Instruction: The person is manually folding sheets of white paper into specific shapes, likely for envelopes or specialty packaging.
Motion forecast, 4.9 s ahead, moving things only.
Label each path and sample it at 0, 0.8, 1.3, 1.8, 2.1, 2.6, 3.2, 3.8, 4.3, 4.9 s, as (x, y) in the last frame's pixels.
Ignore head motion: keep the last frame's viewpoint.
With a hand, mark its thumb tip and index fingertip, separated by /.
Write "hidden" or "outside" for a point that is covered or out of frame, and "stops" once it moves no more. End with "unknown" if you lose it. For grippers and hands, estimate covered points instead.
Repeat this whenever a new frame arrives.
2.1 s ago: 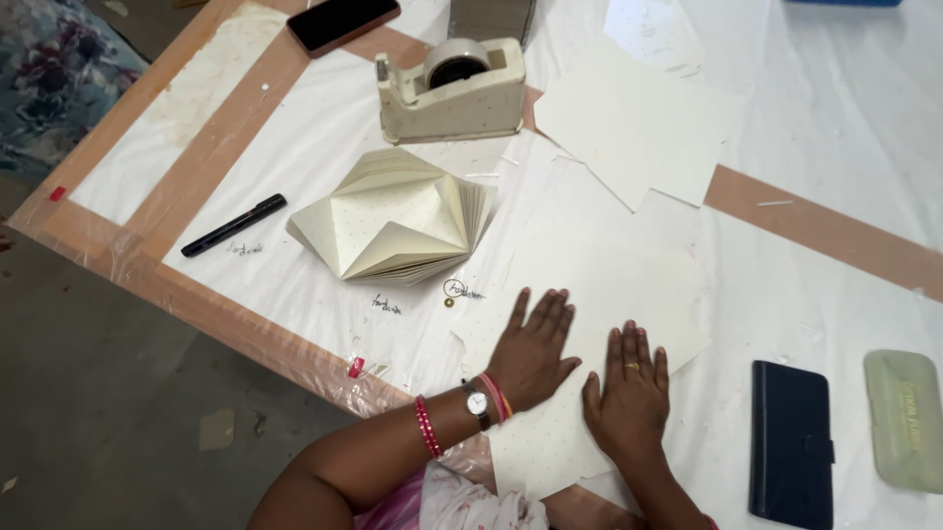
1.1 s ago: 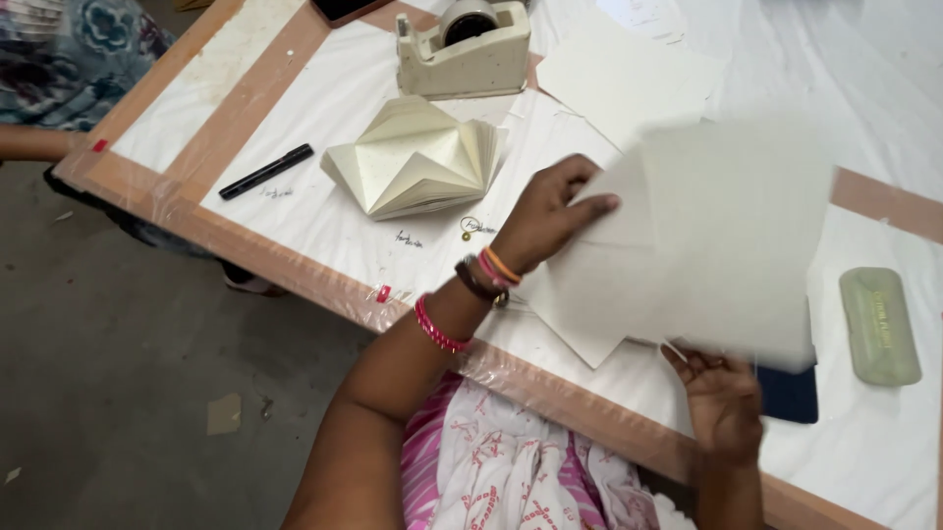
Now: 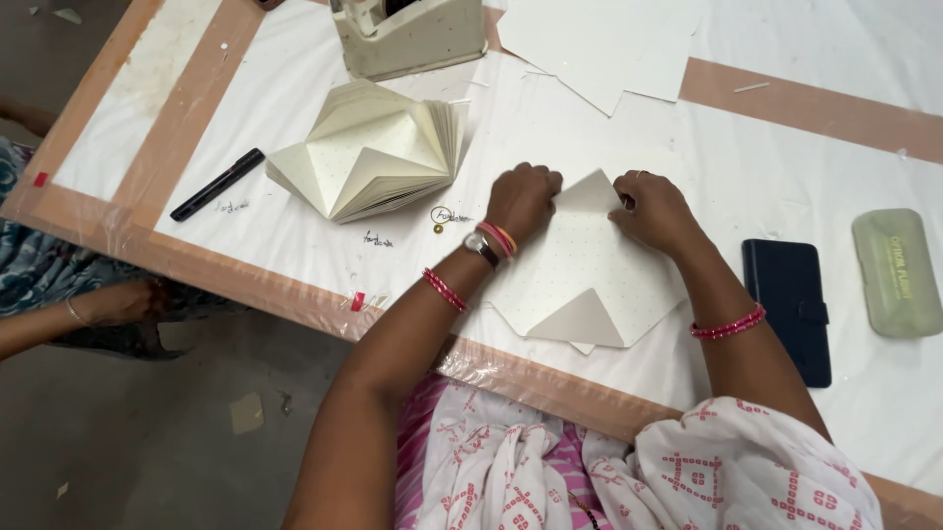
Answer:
cream paper envelope sheet: (586, 265) (595, 279) (581, 273) (587, 269) (575, 268) (567, 256) (596, 298) (580, 233) (583, 242) (577, 250)
left hand: (549, 200)/(551, 197) (575, 250)/(573, 244) (564, 244)/(555, 202) (581, 212)/(571, 186) (511, 209)/(506, 211) (527, 149)/(535, 134) (552, 274)/(564, 247) (507, 184)/(519, 160) (535, 211)/(534, 167) (536, 203)/(546, 188)
right hand: (613, 219)/(620, 205) (619, 243)/(606, 215) (603, 247)/(604, 206) (663, 295)/(738, 250) (682, 238)/(729, 193) (612, 166)/(622, 127) (650, 289)/(656, 274) (632, 197)/(644, 171) (629, 219)/(637, 192) (629, 209)/(615, 193)

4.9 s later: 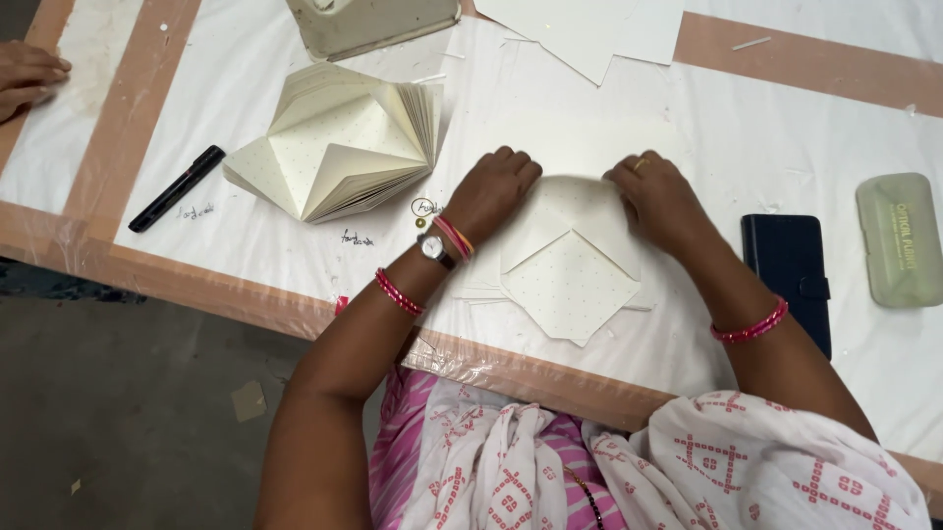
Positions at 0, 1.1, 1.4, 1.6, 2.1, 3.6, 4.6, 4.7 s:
cream paper envelope sheet: (570, 243) (566, 257) (575, 265) (576, 258) (579, 259) (614, 190) (569, 238) (570, 243)
left hand: (524, 195)/(534, 178) (567, 224)/(554, 174) (563, 230)/(546, 179) (556, 231)/(526, 177) (575, 235)/(561, 177) (546, 172)/(534, 163) (519, 223)/(515, 176) (518, 220)/(513, 198)
right hand: (624, 196)/(608, 180) (563, 212)/(575, 172) (573, 224)/(600, 178) (596, 224)/(628, 181) (574, 222)/(602, 177) (733, 237)/(658, 190) (605, 212)/(615, 190) (608, 213)/(619, 195)

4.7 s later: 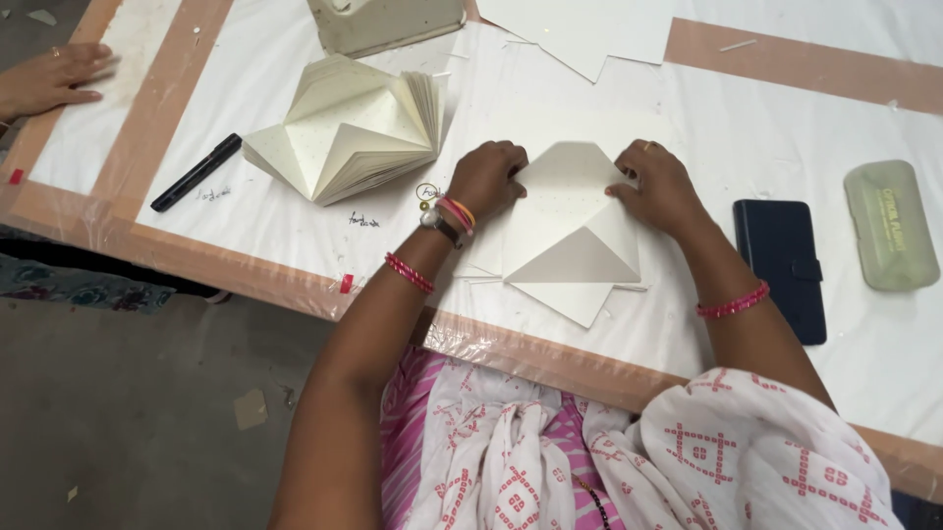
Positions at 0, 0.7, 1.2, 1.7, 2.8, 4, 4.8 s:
cream paper envelope sheet: (572, 221) (578, 237) (575, 241) (576, 243) (570, 239) (345, 85) (357, 105)
left hand: (523, 198)/(518, 177) (547, 218)/(561, 190) (533, 250)/(532, 194) (546, 251)/(560, 201) (533, 258)/(527, 193) (257, 36)/(263, 40) (311, 88)/(311, 80)
right hand: (609, 191)/(619, 174) (613, 212)/(589, 189) (625, 230)/(621, 185) (605, 235)/(600, 187) (612, 239)/(608, 194) (512, 175)/(502, 131) (390, 192)/(395, 154)

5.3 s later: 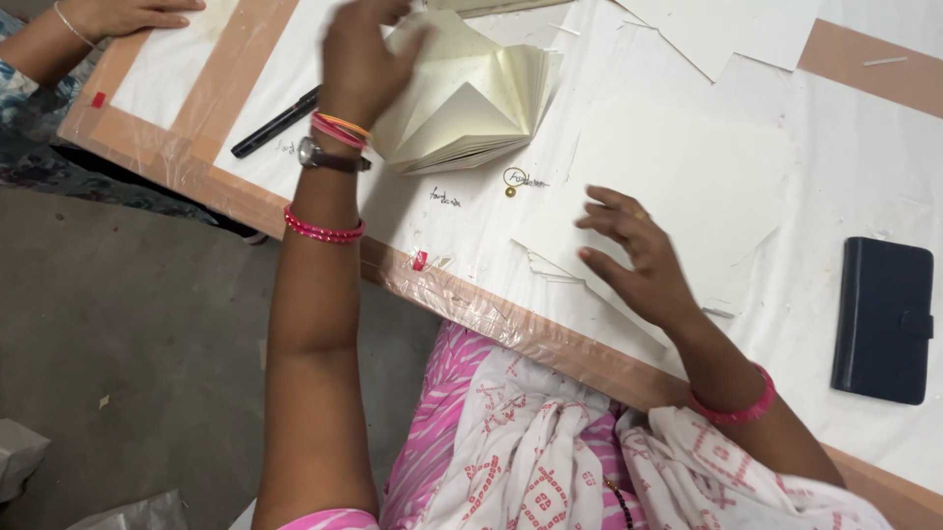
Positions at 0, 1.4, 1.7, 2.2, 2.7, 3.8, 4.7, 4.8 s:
cream paper envelope sheet: (656, 213) (656, 213) (656, 213) (657, 253) (766, 288) (632, 271) (648, 290) (648, 289)
left hand: (429, 46)/(409, 18) (438, 126)/(419, 100) (571, 294)/(538, 206) (565, 267)/(548, 217) (662, 444)/(678, 436) (637, 181)/(638, 177) (678, 255)/(683, 191) (684, 254)/(685, 186)
right hand: (580, 253)/(578, 226) (664, 295)/(712, 256) (642, 301)/(728, 250) (649, 296)/(733, 252) outside/(863, 255) (697, 211)/(697, 206) (677, 251)/(714, 192) (682, 255)/(729, 193)

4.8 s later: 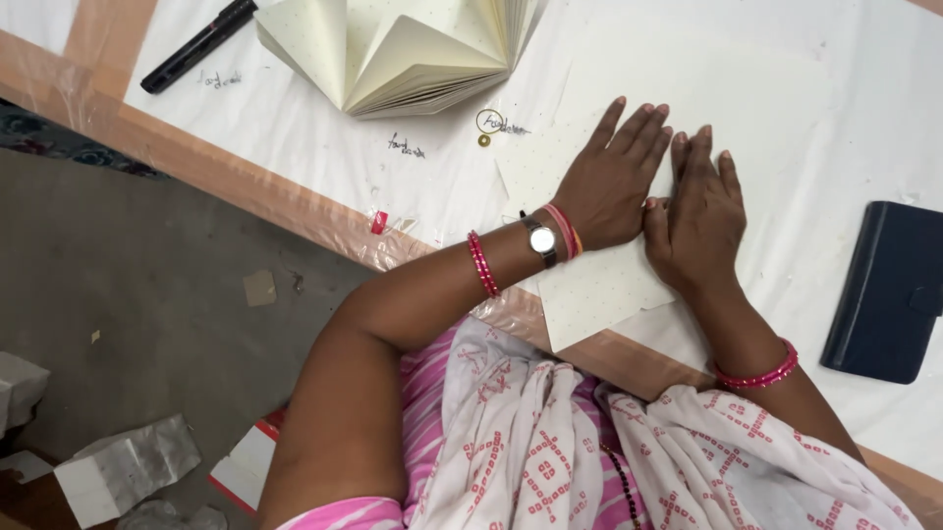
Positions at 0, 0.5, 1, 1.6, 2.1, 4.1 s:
cream paper envelope sheet: (619, 236) (606, 224) (594, 206) (584, 240) stops
left hand: (659, 198)/(664, 122) (637, 188)/(626, 108) (710, 445)/(742, 384) (507, 397)/(540, 371) unknown
right hand: (655, 198)/(708, 128) (616, 187)/(667, 121) (681, 119)/(662, 114) (736, 297)/(749, 227) (556, 500)/(513, 426) (392, 453)/(365, 418)

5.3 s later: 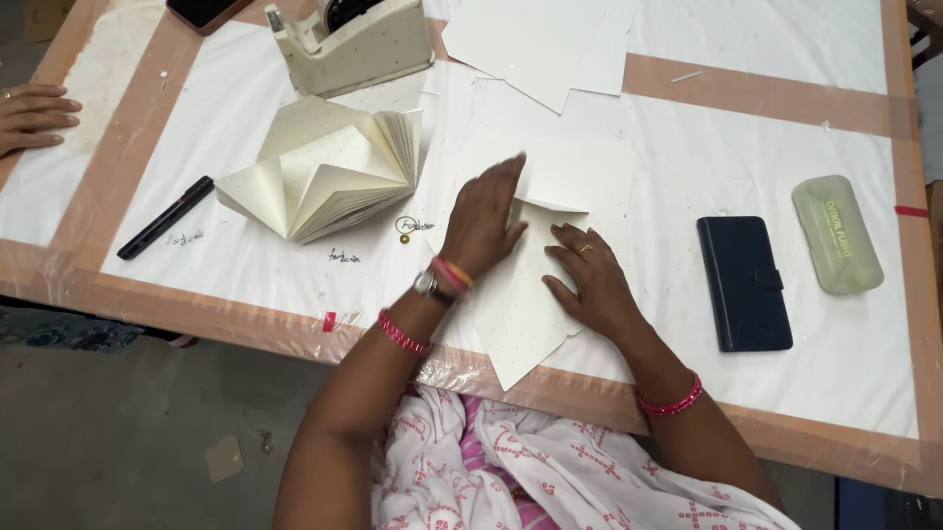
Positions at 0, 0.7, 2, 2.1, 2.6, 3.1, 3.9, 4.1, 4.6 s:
cream paper envelope sheet: (528, 280) (523, 276) (529, 277) (524, 278) (507, 266) (530, 256) (529, 270) (538, 275) (535, 268)
left hand: (526, 227)/(520, 157) (520, 200)/(528, 193) (496, 329)/(515, 242) (478, 355)/(510, 265) (491, 350)/(486, 302) (523, 183)/(515, 180) (508, 218)/(509, 209) (529, 224)/(531, 213) (521, 221)/(522, 209)
right hand: (547, 279)/(549, 250) (544, 274)/(546, 245) (549, 359)/(540, 257) (547, 370)/(534, 278) (485, 348)/(488, 331) (589, 208)/(594, 163) (566, 227)/(557, 213) (565, 244)/(557, 207) (553, 233)/(552, 200)

